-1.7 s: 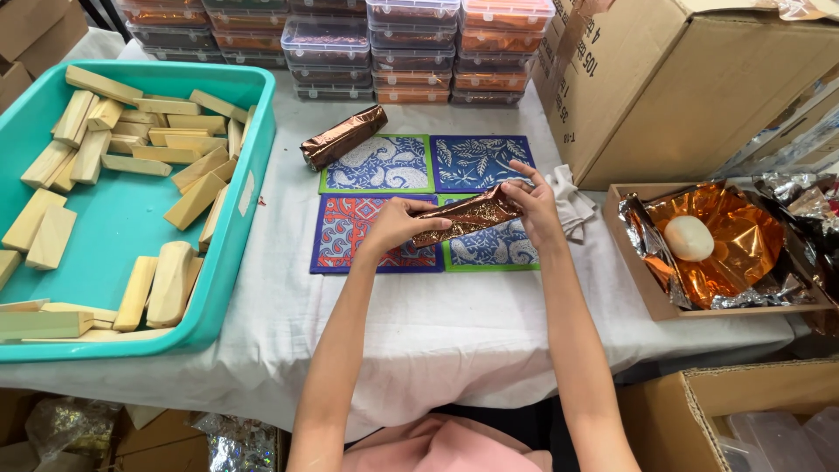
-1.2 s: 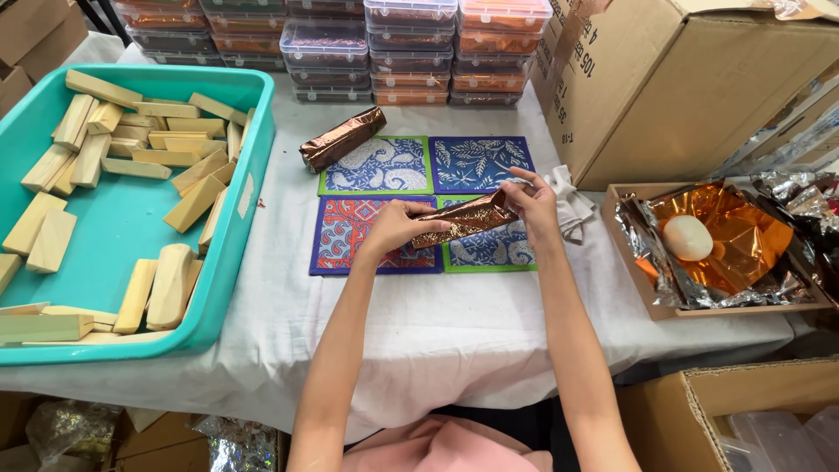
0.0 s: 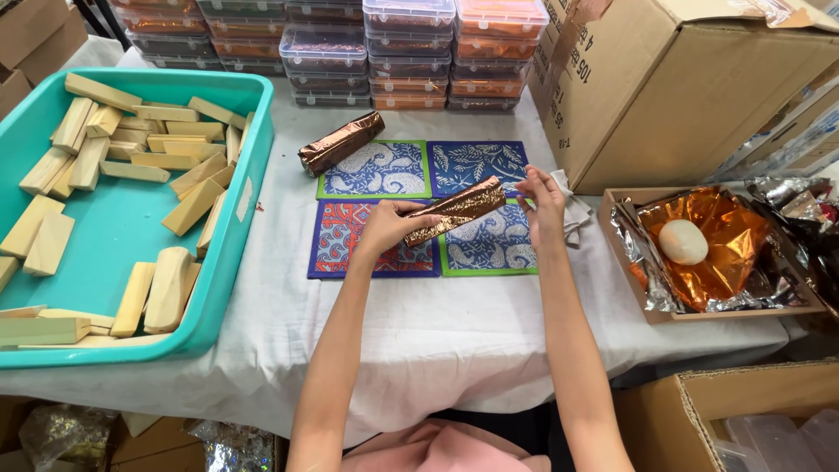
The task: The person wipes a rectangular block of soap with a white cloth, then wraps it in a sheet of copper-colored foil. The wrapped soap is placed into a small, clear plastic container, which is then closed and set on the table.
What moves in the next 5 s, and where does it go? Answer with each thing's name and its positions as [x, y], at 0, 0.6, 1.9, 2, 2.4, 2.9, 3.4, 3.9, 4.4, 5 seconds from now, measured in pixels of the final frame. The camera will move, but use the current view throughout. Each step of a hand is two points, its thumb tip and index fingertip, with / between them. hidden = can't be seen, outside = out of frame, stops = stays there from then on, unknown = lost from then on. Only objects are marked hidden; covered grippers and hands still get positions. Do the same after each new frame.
copper foil-wrapped bar: [454, 211] [412, 179] [368, 150] [368, 151] [365, 148] [362, 147] [365, 145] [357, 152] stops
white cloth: [572, 210] [572, 210] [572, 210] [572, 210] [572, 210] [572, 210] [572, 210] [564, 193] [499, 186] [460, 204]
left hand: [437, 222]/[424, 213] [397, 185]/[387, 191] [353, 157]/[336, 152] [352, 155]/[335, 153] [337, 151]/[326, 151] [351, 156]/[341, 154] [355, 150]/[347, 147] [463, 210]/[457, 201] [439, 191]/[437, 185] [449, 197]/[444, 184]
right hand: [530, 174]/[527, 169] [521, 178]/[518, 172] [508, 183]/[505, 177] [508, 183]/[506, 176] [506, 184]/[503, 179] [503, 185]/[500, 179] [500, 184]/[498, 179] [523, 193]/[538, 180] [509, 192]/[513, 164] [468, 203]/[466, 178]

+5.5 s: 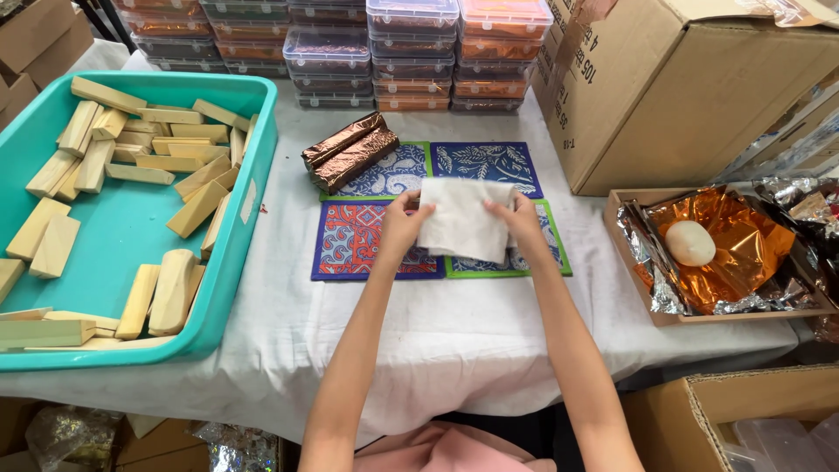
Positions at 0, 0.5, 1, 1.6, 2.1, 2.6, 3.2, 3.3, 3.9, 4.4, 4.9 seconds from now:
white cloth: [465, 219] [463, 227] [486, 219] [490, 215] [483, 215] [459, 213] [453, 213] [447, 212] [463, 209] [464, 208] [455, 218]
left hand: [434, 201]/[430, 191] [448, 219]/[422, 184] [439, 197]/[431, 181] [436, 200]/[432, 189] [435, 204]/[436, 191] [448, 204]/[447, 203] [454, 210]/[443, 196] [448, 206]/[441, 194] [468, 218]/[468, 201] [450, 210]/[430, 180] [446, 216]/[424, 187]
right hand: [485, 204]/[489, 195] [475, 196]/[472, 193] [493, 209]/[501, 179] [450, 225]/[466, 195] [483, 203]/[486, 199] [477, 197]/[470, 191] [468, 205]/[468, 190] [468, 202]/[469, 188] [473, 197]/[463, 197] [474, 197]/[469, 193] [464, 214]/[479, 187]

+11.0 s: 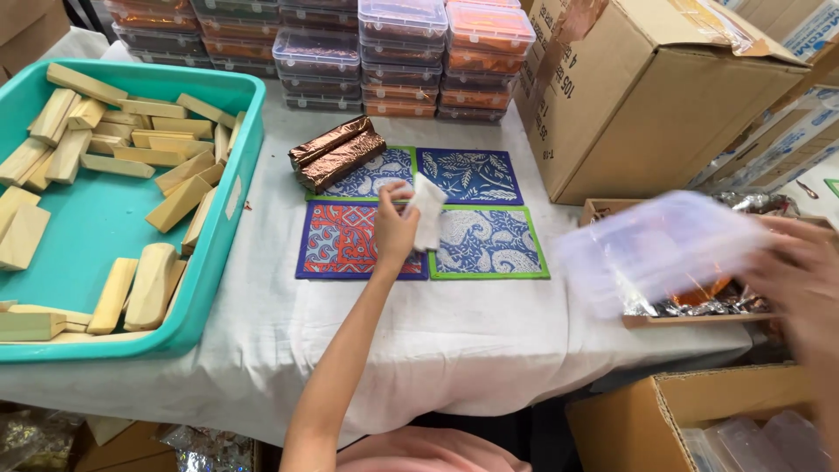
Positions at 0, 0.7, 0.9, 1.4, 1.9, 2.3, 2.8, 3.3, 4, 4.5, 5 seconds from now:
white cloth: [425, 211] [385, 179] [419, 183] [474, 203] [537, 187] [523, 197] [502, 209] [501, 229] [503, 214] [452, 236] [464, 228]
clear plastic hinged container: [659, 252] [445, 221] [440, 221] [440, 221] [454, 217] [457, 217] [467, 216] [458, 211] [441, 213] stops
left hand: [420, 212]/[407, 187] [385, 189]/[376, 179] [405, 190]/[399, 182] [465, 216]/[454, 195] [426, 207]/[408, 177] [430, 209]/[409, 175] [426, 208]/[418, 177] [403, 186]/[394, 169] [393, 183]/[401, 179] [416, 200]/[381, 191] [412, 200]/[384, 209]
right hand: [777, 248]/[783, 206] [485, 201]/[489, 180] [461, 198]/[466, 172] [477, 199]/[493, 171] [554, 186]/[546, 172] [543, 187]/[540, 181] [496, 210]/[513, 186] [502, 215]/[512, 206] [509, 192]/[513, 192] [456, 230]/[447, 218] [472, 229]/[474, 215]

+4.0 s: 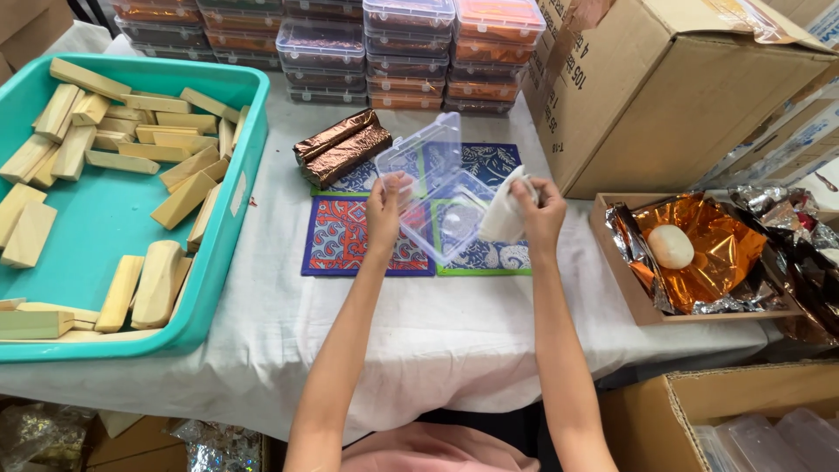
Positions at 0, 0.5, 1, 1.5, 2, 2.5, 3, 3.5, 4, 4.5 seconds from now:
white cloth: [506, 210] [454, 232] [466, 224] [427, 243] [447, 258] [425, 239] [466, 223] [455, 239] [425, 235] [426, 222]
clear plastic hinged container: [443, 210] [444, 218] [448, 215] [455, 210] [449, 208] [458, 205] stops
left hand: [394, 179]/[402, 175] [418, 196]/[382, 187] [413, 196]/[386, 205] [409, 195]/[394, 198] [406, 195]/[401, 190] [411, 210]/[401, 174] [410, 209]/[399, 190] stops
right hand: [512, 188]/[517, 188] [458, 226]/[450, 215] [475, 225]/[476, 211] [426, 242]/[413, 223] [449, 255]/[432, 255] [425, 225]/[414, 217] [474, 239]/[460, 216] [472, 243]/[452, 245] [429, 232]/[419, 229] [432, 218]/[421, 213]

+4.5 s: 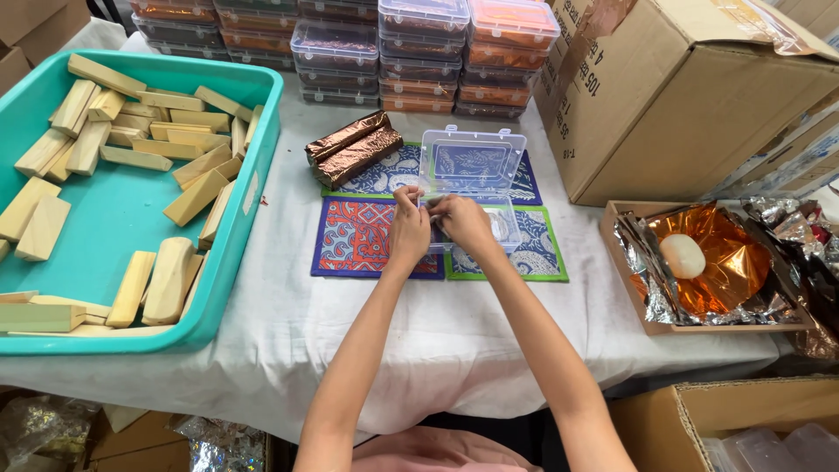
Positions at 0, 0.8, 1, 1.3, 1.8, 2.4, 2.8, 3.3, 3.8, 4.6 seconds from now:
white cloth: [437, 220] [466, 223] [450, 231] [436, 232] [436, 218] [468, 228] [438, 230] [436, 215] [461, 228] [441, 235]
right hand: [443, 217]/[432, 211] [479, 242]/[464, 235] [458, 243]/[444, 238] [444, 238]/[431, 233] [441, 221]/[430, 211] [494, 229]/[478, 227] [447, 240]/[432, 235] [446, 216]/[434, 208] [482, 232]/[471, 225] [453, 234]/[438, 240]

